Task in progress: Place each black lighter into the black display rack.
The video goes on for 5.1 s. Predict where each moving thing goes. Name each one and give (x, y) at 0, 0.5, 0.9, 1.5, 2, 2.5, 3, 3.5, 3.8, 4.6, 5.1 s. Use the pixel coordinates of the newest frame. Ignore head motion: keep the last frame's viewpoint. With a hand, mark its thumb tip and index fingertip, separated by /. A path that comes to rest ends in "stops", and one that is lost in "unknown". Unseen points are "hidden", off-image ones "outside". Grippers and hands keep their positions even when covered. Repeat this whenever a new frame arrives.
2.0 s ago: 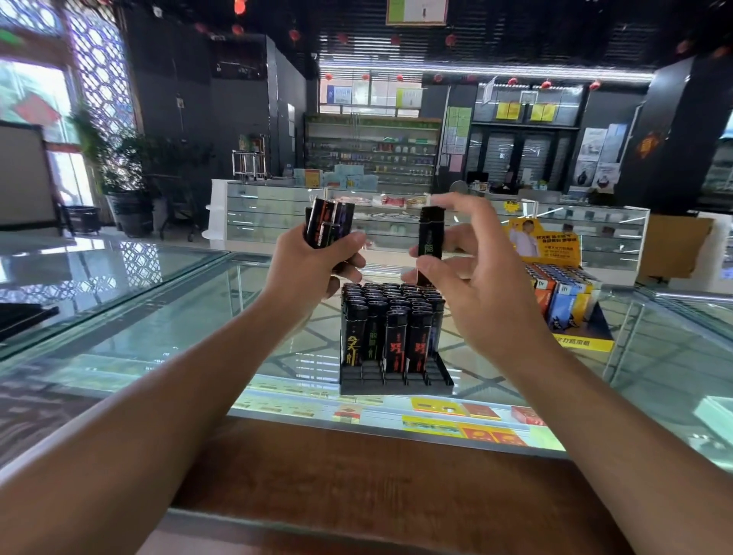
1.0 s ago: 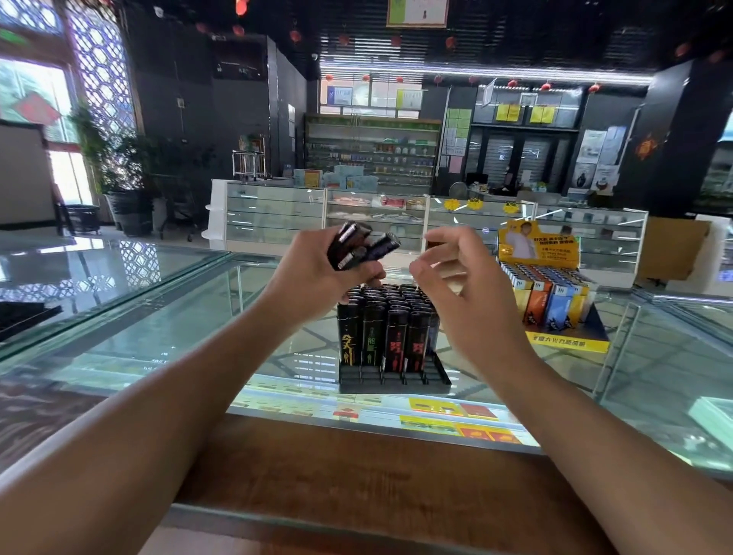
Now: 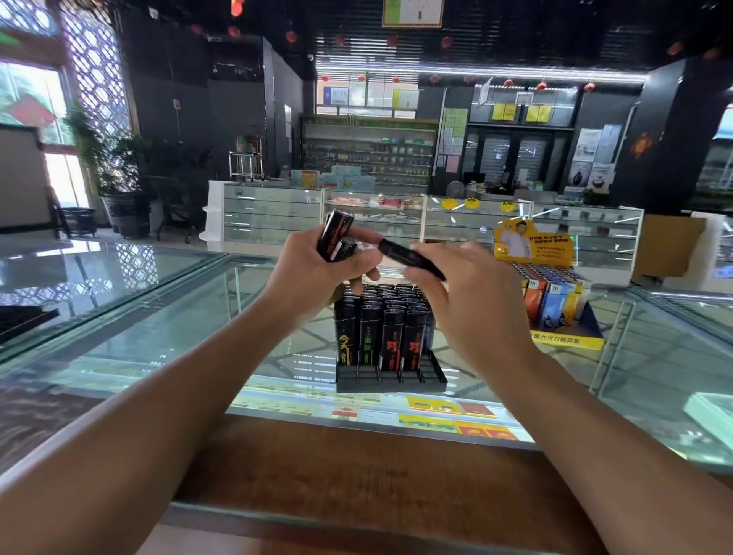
bunch of black lighters: (337, 238) (316, 236) (315, 234) (323, 238) (335, 241) (356, 250) (342, 240) (336, 235) (320, 244) (319, 244) (343, 241)
black lighter with purple print: (410, 260) (445, 265) (439, 278) (432, 325) (431, 331) (431, 331) (431, 331) (431, 331) (431, 331) hidden hidden
black lighter with purple print: hidden hidden hidden hidden (366, 251) (390, 273) (401, 261) (411, 266) (435, 267) (432, 328) (431, 337)
left hand: (373, 256)/(373, 244) (333, 238)/(353, 241) (329, 233)/(341, 250) (337, 241)/(350, 248) (356, 248)/(362, 243) (380, 270)/(379, 264) (370, 259)/(367, 252) (365, 241)/(362, 246) (337, 220)/(347, 245) (329, 243)/(334, 241) (349, 242)/(356, 251)
right hand: (412, 265)/(415, 249) (446, 264)/(455, 234) (436, 277)/(453, 252) (423, 333)/(433, 302) (431, 286)/(428, 289) (406, 279)/(413, 274) (427, 264)/(434, 254) (415, 285)/(409, 226) (429, 270)/(437, 231) (422, 332)/(434, 302) (437, 276)/(428, 279)

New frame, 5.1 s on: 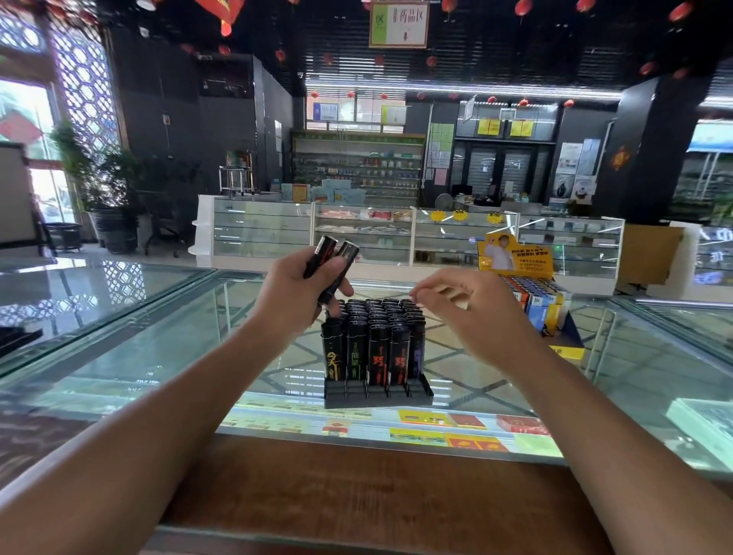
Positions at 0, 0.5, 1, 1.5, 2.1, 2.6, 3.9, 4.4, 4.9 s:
bunch of black lighters: (330, 259) (346, 270) hidden hidden hidden hidden hidden hidden hidden
black lighter with green print: (339, 268) (372, 294) (383, 282) (384, 271) (366, 313) (354, 360) stops
black lighter with red print: hidden hidden (331, 256) (299, 241) (308, 245) (321, 268) (391, 342) (380, 359) (378, 361)
left hand: (336, 259)/(343, 267) (370, 269)/(359, 278) (350, 258)/(355, 270) (306, 238)/(327, 262) (303, 249)/(311, 258) (316, 255)/(321, 261) (298, 290)/(319, 261) (319, 301)/(316, 288) (321, 381)/(326, 348)
right hand: (422, 291)/(413, 294) (394, 292)/(393, 279) (406, 285)/(412, 268) (402, 276)/(388, 251) (363, 314)/(383, 282) (349, 345)/(362, 327) (387, 320)/(393, 311) (366, 343)/(377, 334) (393, 363)/(425, 303)

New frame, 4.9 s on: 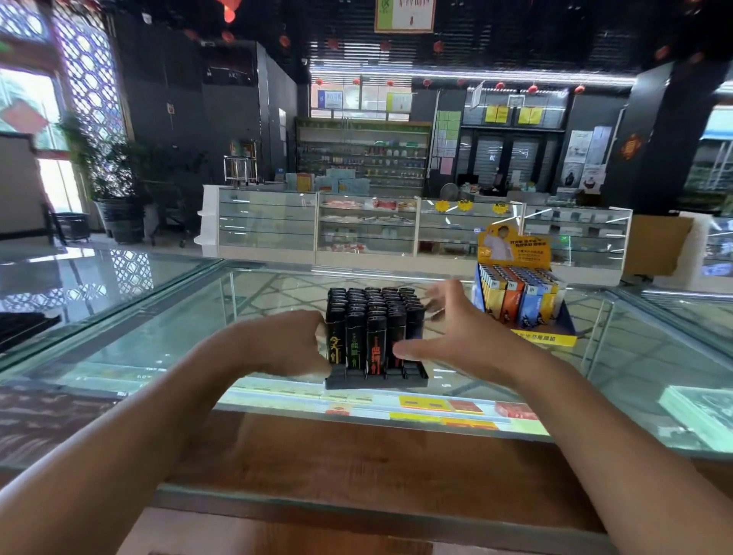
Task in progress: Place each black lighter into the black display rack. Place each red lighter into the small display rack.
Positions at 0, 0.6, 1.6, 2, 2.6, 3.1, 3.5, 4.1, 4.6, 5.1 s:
black display rack of black lighters: (374, 342) (381, 306) (378, 300) stops
left hand: (322, 365)/(327, 334) (360, 340)/(341, 337) (231, 324)/(207, 308) outside outside outside outside outside outside outside
right hand: (390, 348)/(422, 292) (387, 345)/(411, 338) (296, 312)/(323, 302) outside outside outside outside outside outside/(36, 285) outside/(21, 274)

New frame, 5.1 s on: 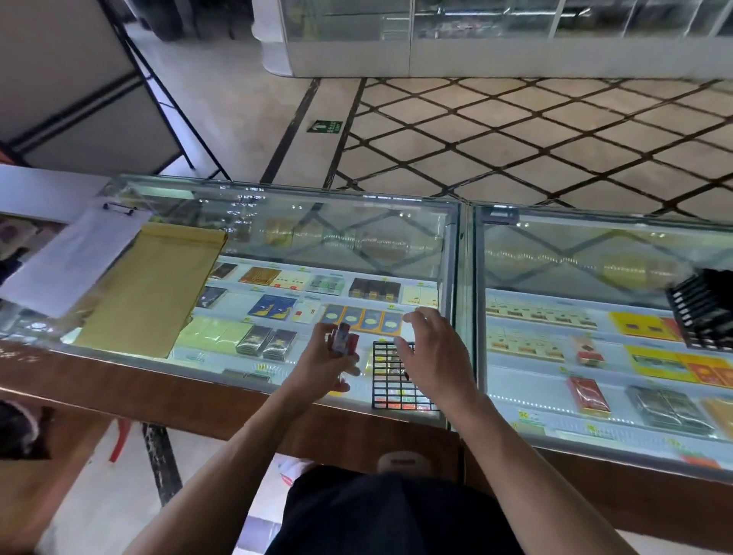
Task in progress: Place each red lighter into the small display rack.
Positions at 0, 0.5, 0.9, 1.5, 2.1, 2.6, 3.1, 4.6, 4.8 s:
bunch of red lighters: (342, 341) (353, 353) (352, 346) (318, 358) (340, 360) (330, 360) (330, 358) (323, 365) (329, 372)
red lighter: hidden (375, 352) (384, 348) (377, 339) stops
red lighter: hidden hidden hidden hidden (362, 364) (397, 334) stops
left hand: (353, 363)/(342, 340) (378, 374)/(371, 364) (374, 362)/(366, 358) (341, 364)/(347, 363) (367, 375)/(355, 371) (350, 375)/(355, 366) (351, 361)/(353, 369) (337, 394)/(346, 377) (343, 398)/(353, 385)
right hand: (397, 338)/(406, 319) (386, 348)/(385, 346) (387, 347)/(392, 341) (374, 338)/(377, 330) (368, 365)/(368, 356) (401, 335)/(398, 327) (395, 337)/(391, 329) (393, 350)/(392, 336) (386, 345)/(386, 333)

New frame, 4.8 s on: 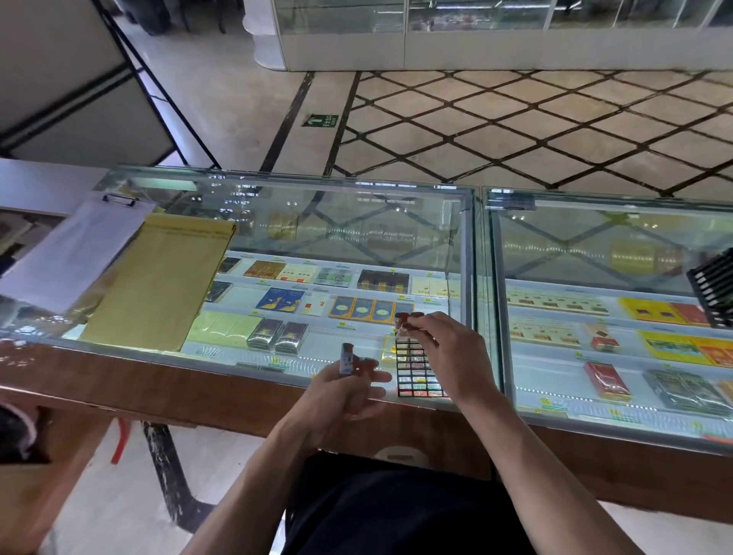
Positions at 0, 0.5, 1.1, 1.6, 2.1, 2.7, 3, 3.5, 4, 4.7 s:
bunch of red lighters: (352, 360) (348, 358) (352, 351) (359, 356) (370, 364) hidden hidden hidden hidden hidden
red lighter: hidden (371, 357) (415, 331) (409, 332) hidden hidden hidden hidden hidden hidden
red lighter: hidden hidden hidden (367, 353) (388, 358) (422, 330) (418, 330) (418, 329) (418, 328) hidden
red lighter: hidden hidden hidden hidden hidden (368, 349) (367, 349) (384, 349) (383, 348) (396, 352)
left hand: (369, 386)/(378, 373) (374, 372)/(375, 361) (374, 360)/(371, 363) (372, 367)/(375, 363) (387, 375)/(390, 369) (375, 371)/(373, 363) (366, 373)/(370, 359) (380, 369)/(382, 358) (379, 371)/(377, 360) (395, 370)/(391, 362)
right hand: (412, 331)/(412, 319) (410, 330)/(416, 315) (421, 336)/(422, 325) (409, 337)/(413, 328) (396, 356)/(395, 345) (430, 330)/(430, 321) (425, 336)/(423, 328) (426, 333)/(424, 325) (428, 330)/(425, 321) (406, 347)/(405, 333)

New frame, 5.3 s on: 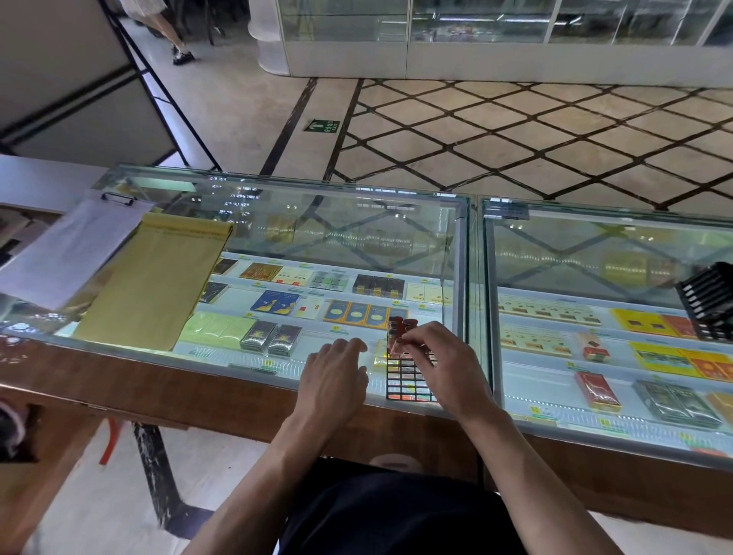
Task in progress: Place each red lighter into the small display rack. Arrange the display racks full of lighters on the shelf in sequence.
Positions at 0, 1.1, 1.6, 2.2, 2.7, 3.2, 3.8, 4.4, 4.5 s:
black display rack of black lighters: (708, 302) (708, 302) (708, 302) (708, 302) (708, 302) (709, 315) outside outside outside
left hand: (365, 364)/(365, 344) (430, 332)/(415, 302) (633, 398)/(611, 348) outside (732, 295)/(710, 285) outside/(714, 307) outside outside outside
right hand: (408, 348)/(406, 337) (506, 345)/(529, 333) outside outside outside outside outside outside outside

